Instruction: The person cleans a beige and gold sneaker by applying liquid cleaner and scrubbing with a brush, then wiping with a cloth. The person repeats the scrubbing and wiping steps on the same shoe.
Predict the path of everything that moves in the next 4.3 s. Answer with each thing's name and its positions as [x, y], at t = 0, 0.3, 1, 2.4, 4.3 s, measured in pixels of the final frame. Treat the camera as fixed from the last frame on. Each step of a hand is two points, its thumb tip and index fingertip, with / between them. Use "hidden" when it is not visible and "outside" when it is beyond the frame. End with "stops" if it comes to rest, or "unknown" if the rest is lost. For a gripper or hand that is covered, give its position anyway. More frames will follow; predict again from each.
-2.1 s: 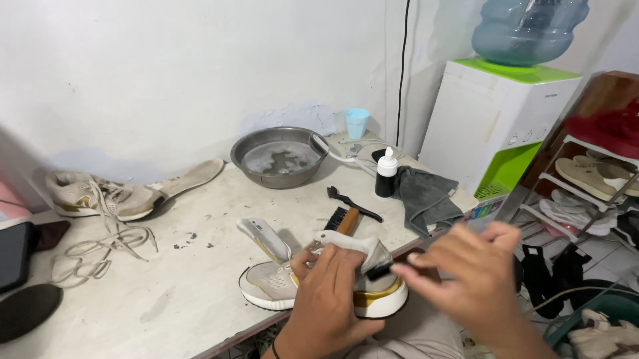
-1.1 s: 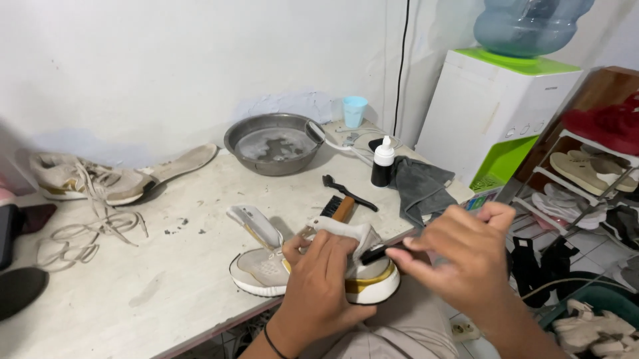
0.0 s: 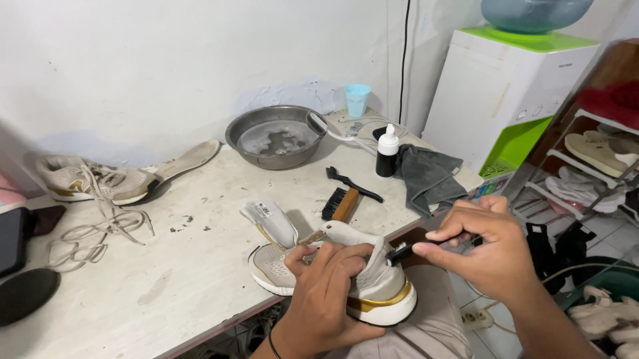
beige and gold sneaker without laces: [334, 271] [335, 273] [330, 270] [264, 253] [287, 261]
straight black detail brush: [419, 245] [411, 267] [397, 271] [385, 199] [385, 208]
dark grey cloth: [430, 177] [430, 177] [430, 177] [430, 177] [362, 287]
left hand: [398, 319]/[359, 272] [395, 325]/[359, 275] [396, 310]/[370, 257] [290, 299]/[280, 250] [340, 287]/[305, 308]
right hand: [416, 249]/[439, 251] [404, 270]/[425, 270] [397, 270]/[421, 262] [392, 199]/[379, 193] [343, 283]/[351, 309]

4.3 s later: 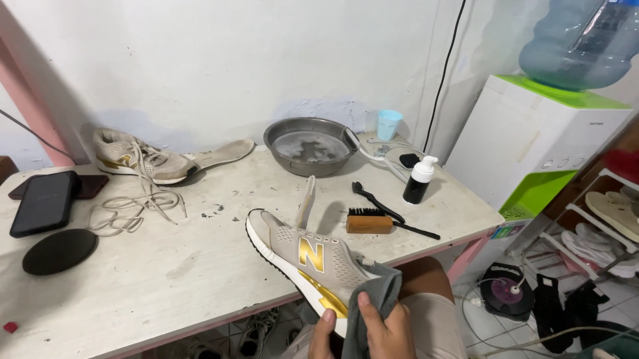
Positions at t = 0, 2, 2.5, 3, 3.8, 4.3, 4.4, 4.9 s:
beige and gold sneaker without laces: [315, 261] hidden hidden [304, 280] [289, 253] [306, 251] [305, 253] [285, 267]
dark grey cloth: [373, 304] [378, 334] [379, 335] [524, 217] [456, 209] stops
right hand: [361, 294]/[364, 321] [376, 324]/[379, 296] outside/[387, 319] [630, 212]/[582, 186] [409, 304]/[441, 293] [404, 303]/[437, 293] [405, 304]/[438, 294] [417, 301]/[430, 317]

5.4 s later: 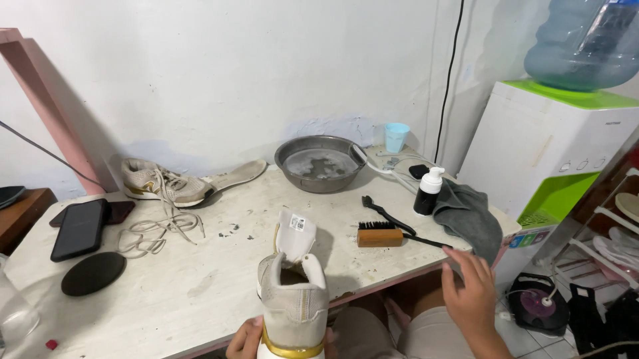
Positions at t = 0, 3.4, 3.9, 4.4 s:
beige and gold sneaker without laces: [294, 297] hidden hidden [313, 294]
straight black detail brush: [421, 240] [365, 191] [370, 196] [370, 196]
curved black detail brush: [388, 216] [388, 216] [401, 207] [410, 216]
right hand: [443, 269]/[443, 251] [377, 212]/[379, 216] [400, 215]/[410, 219] [406, 239]/[396, 230]

